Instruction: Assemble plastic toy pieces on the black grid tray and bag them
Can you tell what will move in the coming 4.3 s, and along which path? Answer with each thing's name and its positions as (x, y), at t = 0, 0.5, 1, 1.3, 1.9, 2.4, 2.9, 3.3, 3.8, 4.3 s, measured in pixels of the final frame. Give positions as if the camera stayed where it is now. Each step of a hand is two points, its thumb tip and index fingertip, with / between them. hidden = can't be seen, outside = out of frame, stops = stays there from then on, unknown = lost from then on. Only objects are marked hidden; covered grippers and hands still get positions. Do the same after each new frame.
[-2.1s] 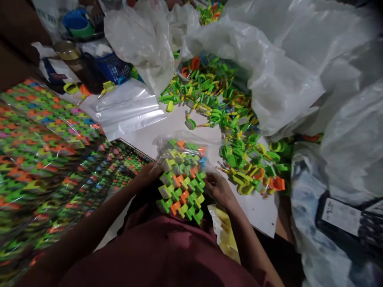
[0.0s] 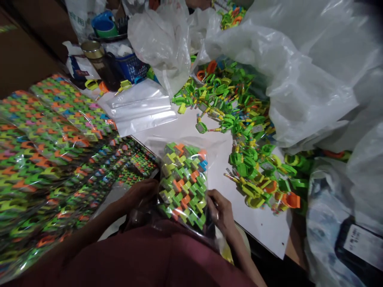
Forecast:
clear plastic bag: (183, 185) (196, 170) (192, 130) (189, 132) (182, 132) (193, 113) (152, 131) (152, 138) (189, 133) (170, 131)
tray filled with colorful toys: (183, 183) (194, 164) (189, 133) (186, 138) (179, 137) (185, 132) (154, 140) (154, 144) (178, 140) (169, 138)
right hand: (206, 196)/(204, 197) (227, 180)/(226, 183) (247, 119)/(243, 122) (239, 127)/(240, 117) (234, 150)/(235, 131) (305, 35)/(288, 55) (153, 98)/(144, 81) (158, 80)/(152, 74) outside/(300, 5) (184, 98)/(176, 98)

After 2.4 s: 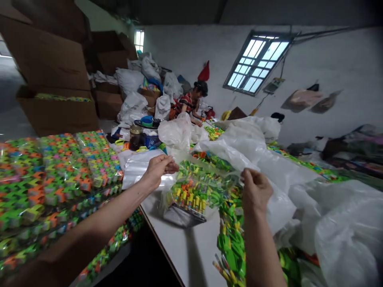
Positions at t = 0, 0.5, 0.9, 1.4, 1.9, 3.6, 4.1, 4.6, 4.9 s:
clear plastic bag: (194, 190) (175, 197) (171, 201) (193, 204) (180, 199) (198, 200) (201, 207) (198, 206) (193, 205)
tray filled with colorful toys: (187, 201) (174, 203) (171, 206) (186, 207) (179, 203) (195, 204) (198, 209) (195, 206) (195, 206)
left hand: (176, 158)/(172, 164) (183, 163)/(178, 167) (183, 168)/(179, 172) (185, 177)/(183, 177) (185, 178)/(188, 181) (178, 180)/(177, 179) (169, 188)/(165, 184) (166, 183)/(162, 183) (159, 187)/(159, 178)
right hand: (243, 170)/(240, 174) (181, 181)/(181, 175) (183, 172)/(180, 168) (241, 168)/(236, 165) (192, 182)/(187, 179) unknown

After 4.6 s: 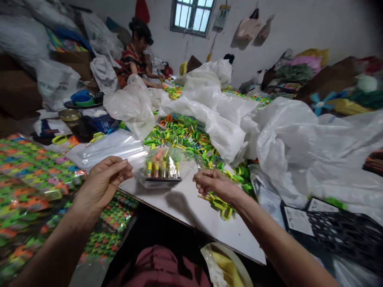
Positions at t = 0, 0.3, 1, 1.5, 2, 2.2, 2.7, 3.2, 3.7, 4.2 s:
clear plastic bag: (165, 167) (159, 169) (160, 174) (172, 162) (172, 163) (174, 162) (165, 198) (166, 212) stops
tray filled with colorful toys: (162, 169) (161, 169) (158, 174) (172, 163) (172, 163) (173, 163) (166, 196) (166, 212) stops
left hand: (124, 162)/(120, 164) (118, 169)/(115, 160) (133, 172)/(133, 168) (154, 169)/(153, 168) (139, 151)/(139, 154) (173, 141)/(169, 144) (161, 226)/(168, 217) (144, 181)/(147, 180) (158, 186)/(156, 176) (151, 199)/(147, 208)
right hand: (196, 174)/(195, 181) (196, 187)/(194, 189) (183, 192)/(182, 198) (185, 173)/(184, 176) (176, 206)/(176, 207) (149, 198)/(143, 191) (182, 224)/(176, 216) (188, 198)/(188, 187) (179, 191)/(184, 180) (184, 208)/(184, 211)

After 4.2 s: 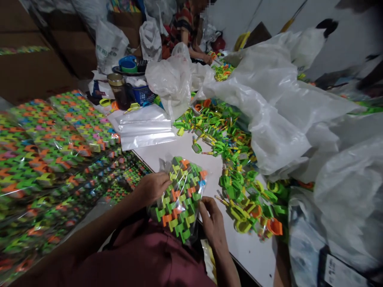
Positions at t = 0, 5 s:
left hand: (170, 181)/(165, 188) (184, 176)/(191, 169)
right hand: (201, 202)/(199, 204) (212, 123)/(210, 121)

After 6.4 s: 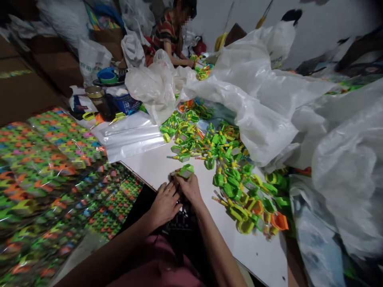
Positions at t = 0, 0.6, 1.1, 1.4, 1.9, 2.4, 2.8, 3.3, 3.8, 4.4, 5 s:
black grid tray: (180, 214) (179, 205) (176, 199) (176, 200) (175, 205) (176, 202) (180, 204) (180, 214) (177, 208) (177, 201) (174, 207)
green plastic toy piece: (186, 171) (168, 168) stops
orange plastic toy piece: hidden hidden hidden (198, 177) (196, 167) (196, 167) (199, 167) (180, 173) (171, 169) stops
green plastic toy piece: hidden hidden hidden hidden hidden hidden hidden hidden hidden (198, 164) (174, 167)
left hand: (179, 203)/(182, 192) (173, 200)/(178, 190) (170, 202)/(174, 190) (169, 201)/(174, 191) (167, 205)/(172, 195) (171, 201)/(175, 192) (175, 204)/(179, 193) (177, 205)/(181, 193) (169, 206)/(174, 196) (172, 202)/(175, 193) (171, 199)/(174, 189)
right hand: (174, 176)/(174, 177) (183, 162)/(182, 162) unknown

